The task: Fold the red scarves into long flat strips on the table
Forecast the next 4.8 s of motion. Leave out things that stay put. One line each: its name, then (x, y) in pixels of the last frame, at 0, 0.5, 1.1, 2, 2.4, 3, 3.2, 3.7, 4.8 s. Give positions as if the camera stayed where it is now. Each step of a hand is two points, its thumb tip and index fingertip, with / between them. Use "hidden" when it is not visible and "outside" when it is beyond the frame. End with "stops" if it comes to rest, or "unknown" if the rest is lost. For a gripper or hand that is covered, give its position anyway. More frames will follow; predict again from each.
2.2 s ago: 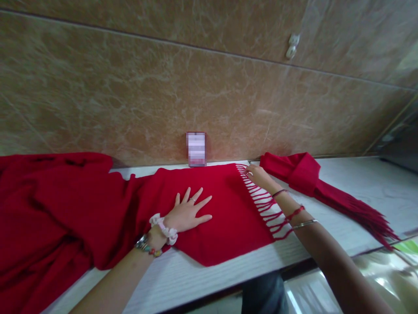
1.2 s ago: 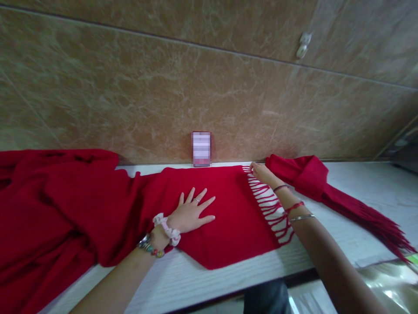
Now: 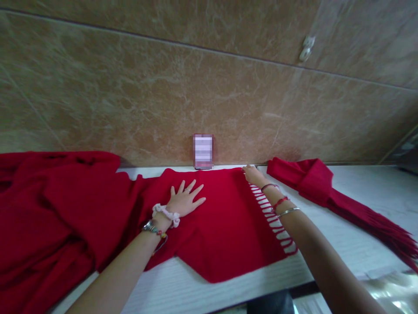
right hand: (248, 173)/(245, 172) (247, 172)/(243, 170) (236, 181)/(234, 174) (243, 187)/(241, 178) (250, 180)/(249, 173) (249, 187)/(247, 177) (249, 205)/(244, 193) (257, 217)/(250, 200) (273, 215)/(267, 203)

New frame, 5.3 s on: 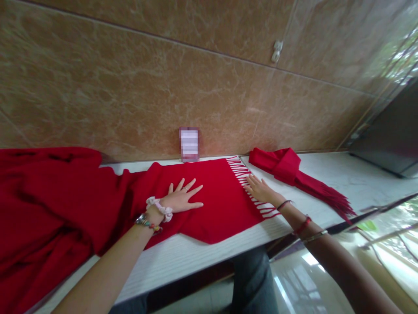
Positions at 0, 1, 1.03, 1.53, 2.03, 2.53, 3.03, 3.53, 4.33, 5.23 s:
red fringed scarf: (167, 188) (151, 194) (151, 194) (141, 215) (145, 220) (147, 215) (145, 210) (143, 207) (144, 217) (143, 211)
right hand: (246, 189)/(242, 185) (209, 180)/(209, 171) (209, 180)/(209, 171) (211, 180)/(211, 172) (216, 181)/(216, 172) (220, 180)/(219, 172) stops

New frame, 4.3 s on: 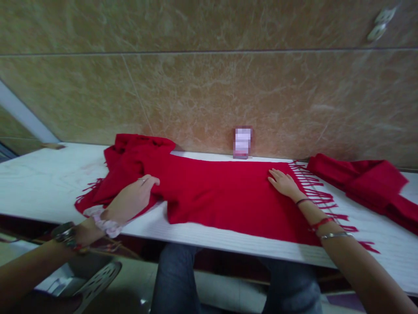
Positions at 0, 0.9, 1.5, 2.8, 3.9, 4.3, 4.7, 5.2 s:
red fringed scarf: (202, 192) (202, 187) (205, 196) (204, 201) stops
left hand: (150, 191)/(161, 186) (157, 194)/(164, 195) (202, 182)/(201, 171) (210, 195)/(212, 180) (210, 173)/(207, 164) (211, 165)/(209, 159) unknown
right hand: (269, 178)/(269, 171) (270, 178)/(269, 171) (269, 180)/(269, 171) (250, 202)/(247, 186) (263, 175)/(264, 167) (260, 170)/(262, 163) (264, 167)/(267, 161) (264, 163)/(263, 160)

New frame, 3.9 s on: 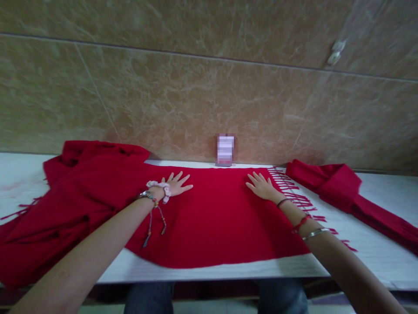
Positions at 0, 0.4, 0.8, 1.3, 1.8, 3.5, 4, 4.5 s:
red fringed scarf: (183, 214) (183, 216) (182, 213) (183, 216) (183, 217) (184, 223) (184, 227) (185, 230)
left hand: (192, 185)/(188, 174) (192, 175)/(190, 168) unknown
right hand: (247, 183)/(247, 175) (244, 178)/(245, 171) (248, 175)/(250, 168) (247, 171)/(246, 167) (253, 170)/(251, 169) (302, 218)/(299, 222) unknown

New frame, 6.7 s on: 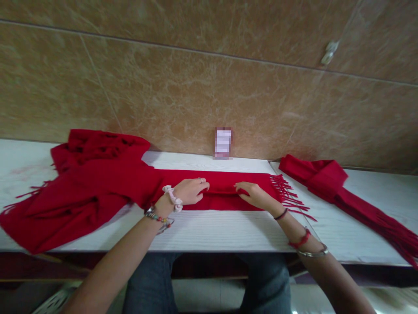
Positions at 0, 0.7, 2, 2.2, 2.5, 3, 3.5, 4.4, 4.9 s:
left hand: (201, 194)/(207, 193) (195, 210)/(198, 215) (212, 205)/(216, 192) unknown
right hand: (240, 195)/(235, 195) (243, 211)/(235, 212) (277, 211)/(264, 207) (277, 210)/(264, 206) (278, 209)/(266, 205) (282, 207)/(271, 204) (286, 205)/(275, 203) (284, 206)/(274, 204) (286, 206)/(277, 205)

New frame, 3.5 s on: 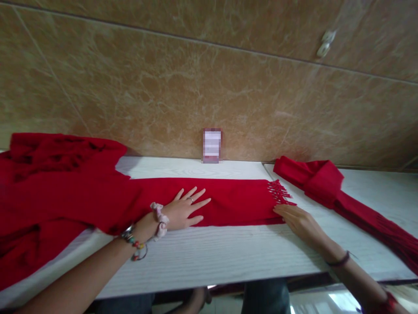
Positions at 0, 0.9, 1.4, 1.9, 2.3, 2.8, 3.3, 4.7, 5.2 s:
left hand: (201, 218)/(210, 201) (211, 213)/(217, 198) unknown
right hand: (284, 215)/(272, 212) (282, 217)/(271, 215) (284, 216)/(274, 215) (284, 219)/(274, 219) (279, 218)/(271, 218) (283, 223)/(273, 226) (240, 212)/(239, 195) (250, 209)/(249, 195) (244, 221)/(242, 202)

